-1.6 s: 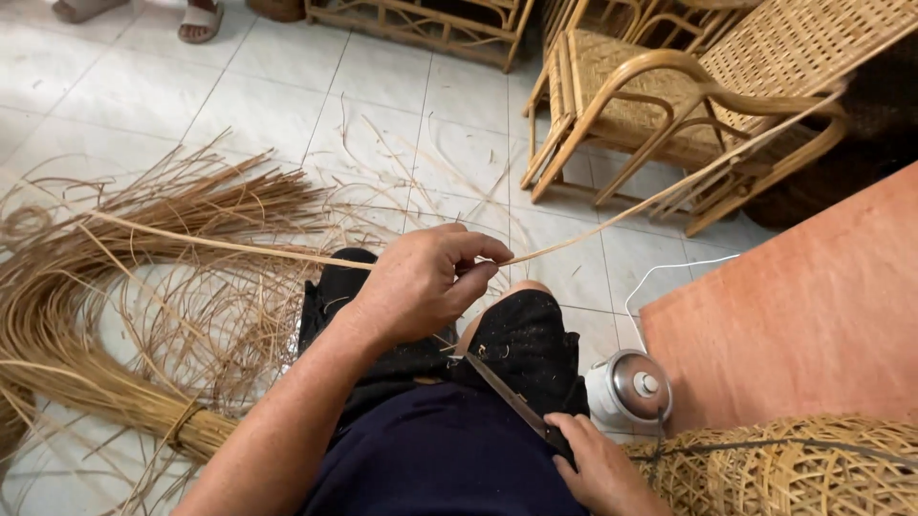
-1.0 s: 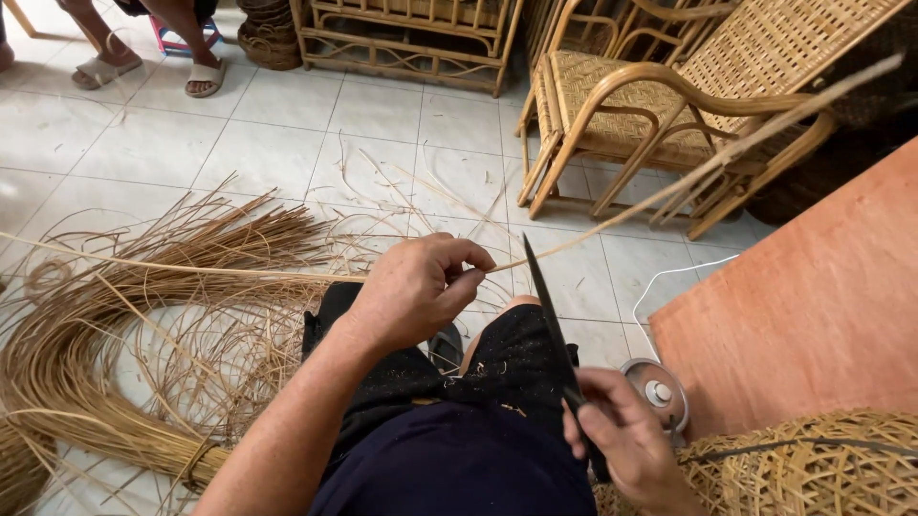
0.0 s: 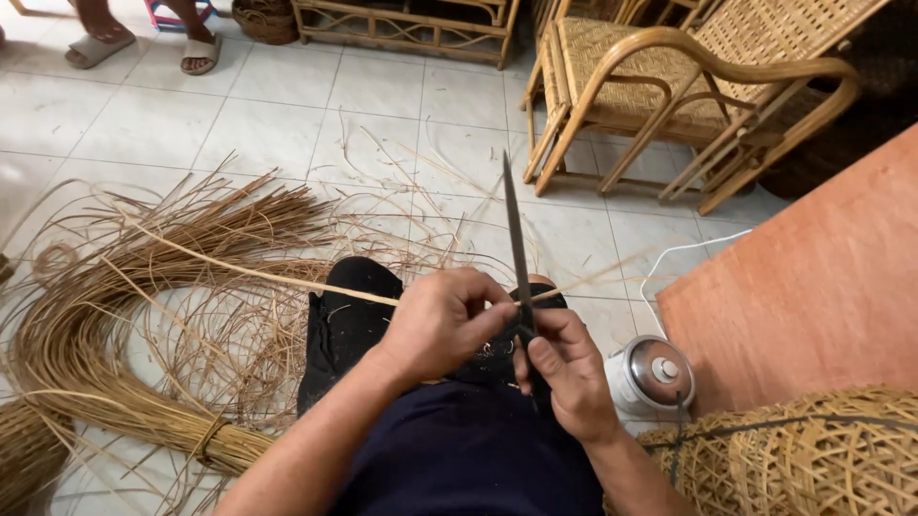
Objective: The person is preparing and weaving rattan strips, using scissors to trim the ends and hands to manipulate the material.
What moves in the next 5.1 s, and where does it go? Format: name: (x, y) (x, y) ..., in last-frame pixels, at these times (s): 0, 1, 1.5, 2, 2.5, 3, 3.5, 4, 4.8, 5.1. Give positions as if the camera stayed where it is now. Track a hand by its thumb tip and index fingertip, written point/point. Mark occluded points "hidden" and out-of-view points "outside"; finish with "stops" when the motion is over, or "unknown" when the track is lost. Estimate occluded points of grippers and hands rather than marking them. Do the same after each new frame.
long dark-handled knife: (522, 287) (525, 393) (545, 412) stops
long pale rattan strip: (512, 302) (473, 292) (505, 324) (513, 333) (521, 345) (518, 343) (510, 340) (505, 322) stops
left hand: (502, 312)/(501, 314) (457, 300)/(452, 298) (489, 335)/(484, 325) (494, 341)/(494, 336) (504, 354)/(506, 342) (502, 355)/(512, 347) (501, 353)/(507, 350) (496, 331)/(502, 327) (497, 334)/(499, 335) (494, 337)/(498, 337)
right hand: (533, 344)/(523, 318) (545, 419)/(538, 393) (535, 329)/(514, 322) (540, 335)/(523, 345) (541, 335)/(531, 356) (538, 331)/(538, 341) (511, 327)/(512, 289) (507, 323)/(492, 307) (523, 315)/(498, 326) (511, 330)/(508, 310)

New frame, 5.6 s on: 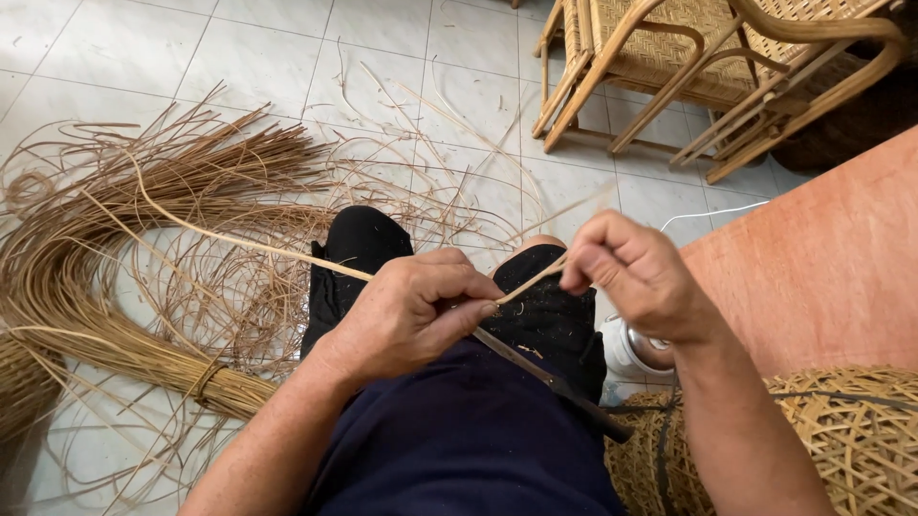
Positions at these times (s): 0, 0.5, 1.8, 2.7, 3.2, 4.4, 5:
long pale rattan strip: (505, 300) (518, 309) (485, 283) (553, 286) (413, 301) (510, 307) (415, 279)
left hand: (492, 308)/(501, 306) (506, 315)/(511, 313) (486, 310)/(488, 307) (541, 293)/(540, 287) (531, 316)/(502, 318) (500, 299)/(484, 328) (521, 300)/(503, 313)
right hand: (575, 247)/(568, 273) (533, 280)/(524, 272) (505, 317)/(488, 314) (583, 290)/(569, 303) (539, 316)/(524, 329) (532, 304)/(514, 318) (536, 302)/(521, 308)

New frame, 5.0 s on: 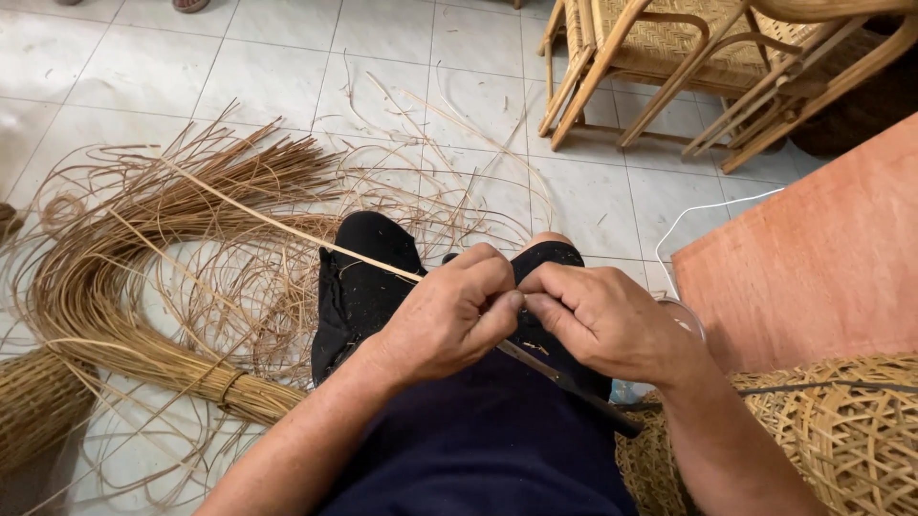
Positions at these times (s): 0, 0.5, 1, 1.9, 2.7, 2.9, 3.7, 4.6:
long pale rattan strip: (416, 278) (514, 300) (511, 300) (473, 310) (487, 288) (487, 288) (467, 295) (498, 300)
left hand: (520, 295)/(503, 308) (525, 333)/(495, 306) (493, 281)/(483, 310) (436, 307)/(421, 332) (508, 336)/(474, 312) (514, 293)/(481, 319) (395, 275)/(396, 313) (500, 276)/(485, 307)
right hand: (535, 297)/(522, 304) (536, 297)/(522, 312) (542, 291)/(528, 316) (572, 295)/(569, 319) (503, 305)/(513, 313) (510, 305)/(511, 314) (545, 304)/(538, 308) (515, 302)/(502, 319)

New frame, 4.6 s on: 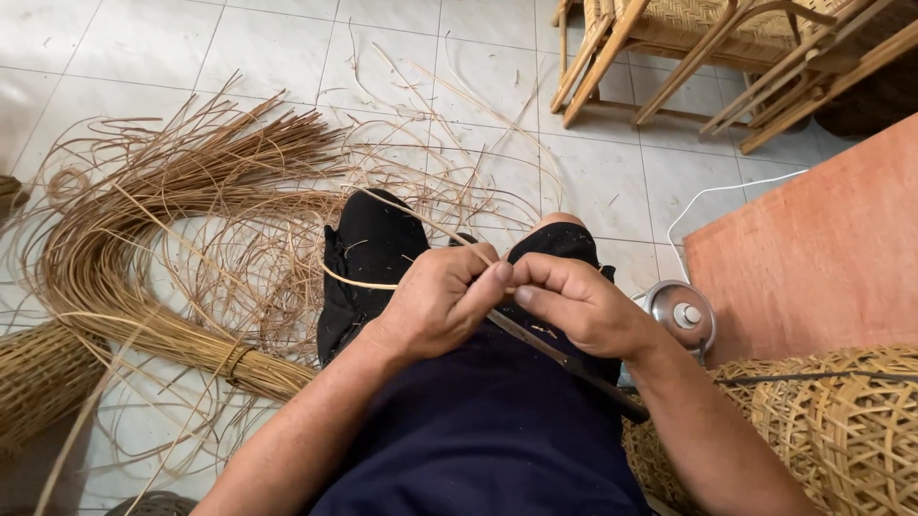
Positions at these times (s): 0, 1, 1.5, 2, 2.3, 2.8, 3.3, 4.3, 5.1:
long pale rattan strip: (506, 288) (496, 270) (467, 285) (481, 273) (506, 222) (477, 244) (541, 258) (536, 268) (523, 260)
left hand: (509, 263)/(493, 295) (517, 281)/(484, 286) (414, 245)/(427, 286) (469, 243)/(456, 255) (525, 229)/(503, 244) (455, 175)/(453, 200) (526, 256)/(521, 249) (514, 263)/(521, 265) (498, 261)/(506, 255)
right hand: (523, 290)/(510, 307) (516, 297)/(508, 315) (551, 286)/(535, 305) (503, 277)/(490, 274) (521, 262)/(510, 274) (552, 257)/(532, 273) (576, 267)/(548, 276) (575, 276)/(543, 283) (551, 262)/(528, 271)

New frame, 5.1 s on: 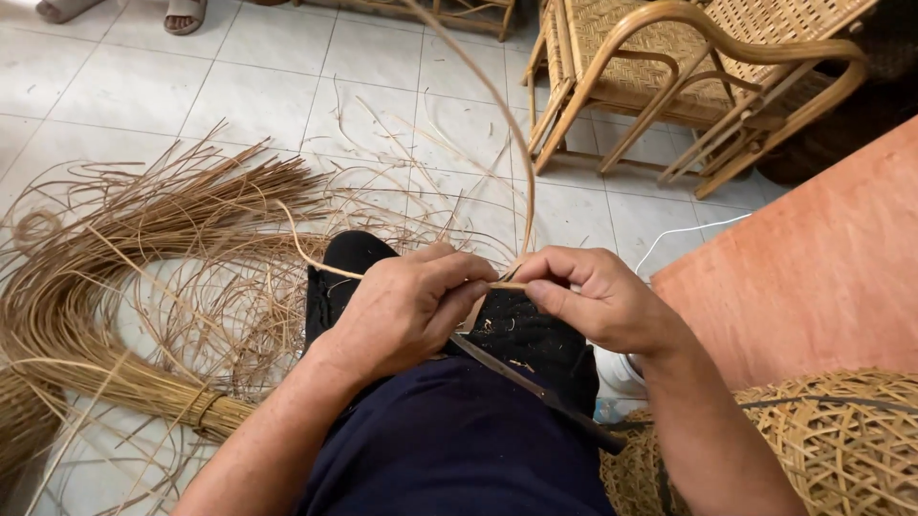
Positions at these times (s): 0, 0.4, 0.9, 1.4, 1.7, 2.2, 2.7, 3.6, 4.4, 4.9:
long dark-handled knife: (541, 393) (541, 393) (541, 393) (545, 384) (576, 332) (512, 309) (500, 288) (527, 383) (525, 392) (525, 392)
long pale rattan strip: (505, 285) (486, 283) (474, 269) (450, 232) (452, 231) (477, 249) (483, 271) (467, 249) (489, 284) (491, 288)
left hand: (481, 286)/(489, 280) (468, 290)/(475, 289) (456, 277)/(467, 279) (433, 244)/(445, 248) (438, 240)/(453, 237) (458, 266)/(476, 259) (460, 283)/(473, 284) (435, 259)/(443, 266) (468, 292)/(485, 297) (476, 294)/(484, 303)
right hand: (531, 288)/(510, 295) (535, 294)/(530, 250) (529, 321)/(535, 286) (581, 430)/(569, 406) (604, 403)/(581, 375) (538, 381)/(521, 351) (525, 376)/(507, 347) (567, 428)/(561, 406) (516, 274)/(496, 280) (512, 280)/(496, 287)

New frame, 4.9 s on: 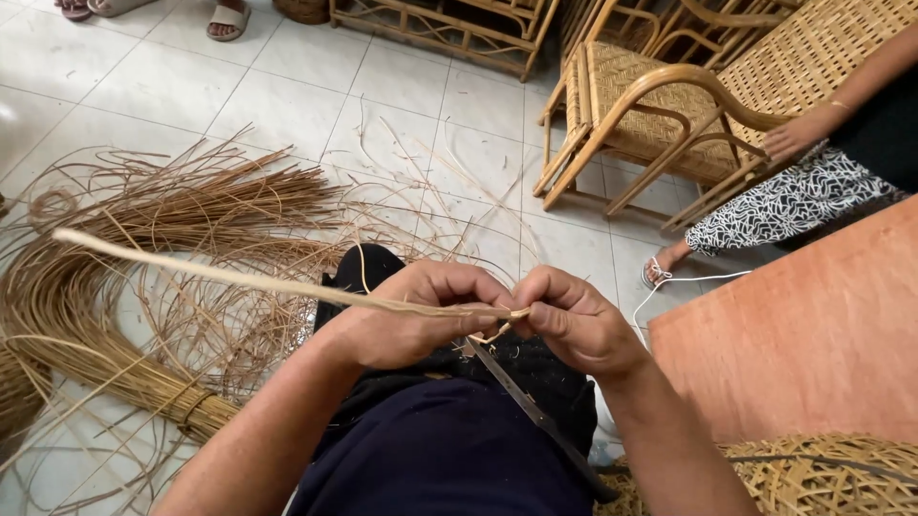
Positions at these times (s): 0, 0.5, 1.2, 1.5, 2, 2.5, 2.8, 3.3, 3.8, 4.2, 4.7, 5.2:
long pale rattan strip: (514, 314) (508, 300) (503, 315) (504, 317) (498, 328) (494, 341) (498, 345) (481, 324) (488, 346) (486, 351) (471, 355) (405, 343)
left hand: (503, 318)/(509, 327) (488, 308)/(505, 310) (485, 321)/(500, 323) (485, 320)/(501, 323) (479, 332)/(495, 334) (477, 342)/(492, 345) (473, 345)/(491, 345) (463, 330)/(479, 339) (470, 348)/(483, 349) (465, 352)/(480, 358) (445, 360)/(459, 366) (387, 349)/(406, 352)
right hand: (532, 308)/(516, 313) (522, 288)/(520, 274) (514, 311)/(494, 308) (516, 310)/(496, 315) (512, 326)/(512, 323) (505, 344)/(524, 343) (505, 345)/(517, 357) (504, 336)/(511, 344) (496, 349)/(513, 362) (517, 355)/(532, 369) (532, 352)/(545, 364) (617, 283)/(617, 297)

